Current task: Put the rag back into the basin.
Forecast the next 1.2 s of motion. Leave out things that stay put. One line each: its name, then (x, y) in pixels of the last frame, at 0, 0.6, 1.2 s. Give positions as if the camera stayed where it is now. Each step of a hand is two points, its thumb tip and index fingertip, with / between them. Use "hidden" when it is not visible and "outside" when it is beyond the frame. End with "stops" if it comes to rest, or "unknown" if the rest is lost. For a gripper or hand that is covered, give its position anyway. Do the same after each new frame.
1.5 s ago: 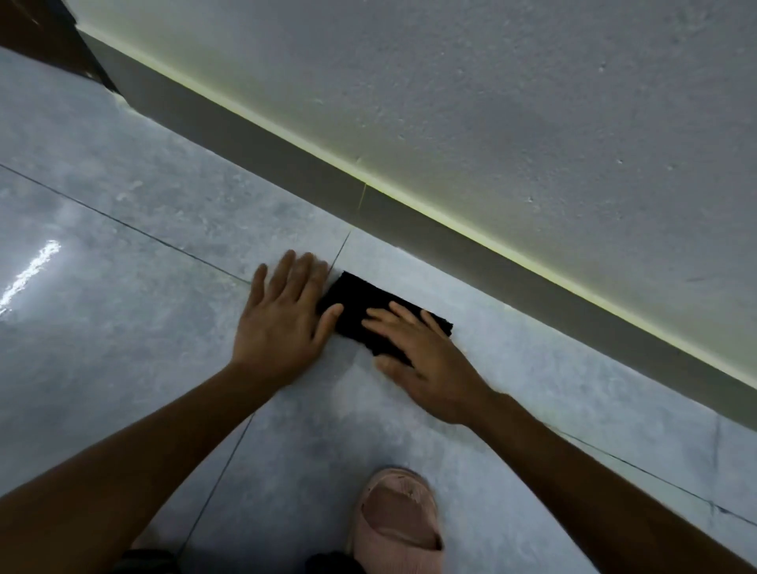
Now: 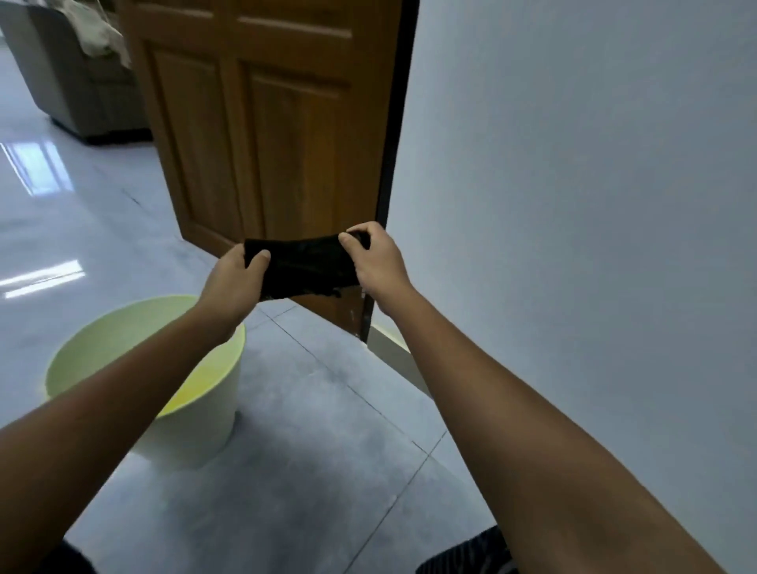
black rag: (307, 266) (237, 331) (240, 364)
left hand: (265, 246)/(272, 251) (189, 313)/(196, 324) (228, 356)/(232, 361)
right hand: (344, 230)/(345, 233) (270, 303)/(271, 308) (240, 354)/(248, 366)

